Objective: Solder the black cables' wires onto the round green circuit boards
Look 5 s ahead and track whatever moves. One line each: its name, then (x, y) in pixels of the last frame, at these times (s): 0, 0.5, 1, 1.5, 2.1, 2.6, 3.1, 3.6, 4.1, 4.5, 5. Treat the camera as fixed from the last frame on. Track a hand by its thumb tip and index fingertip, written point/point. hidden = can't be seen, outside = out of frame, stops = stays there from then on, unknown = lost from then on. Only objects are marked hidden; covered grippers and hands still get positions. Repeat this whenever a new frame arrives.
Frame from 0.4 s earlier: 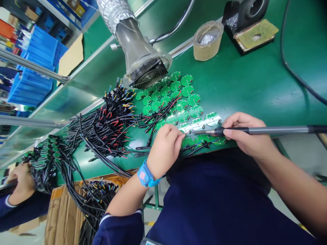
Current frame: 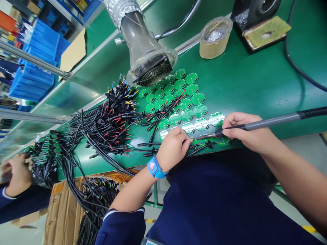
grey soldering iron: (261, 125) (259, 126) (258, 121) (257, 123) (258, 124) (275, 130) (303, 142) (305, 144) (295, 144) stops
short black cable with red wire: hidden hidden hidden hidden hidden hidden (182, 95) (173, 132) stops
left hand: (192, 140)/(189, 142) (192, 140)/(189, 142) (192, 141)/(190, 141) (193, 142)/(189, 143) (193, 142)/(188, 143) (196, 138)/(190, 139) (185, 97)/(182, 98) (210, 139)/(207, 140) (210, 142)/(208, 145) stops
right hand: (222, 131)/(225, 130) (221, 133)/(224, 131) (225, 128)/(227, 128) (222, 132)/(224, 131) (225, 130)/(229, 129) (245, 127)/(250, 124) (260, 133)/(266, 128) (256, 142)/(265, 138) (249, 144)/(255, 139) stops

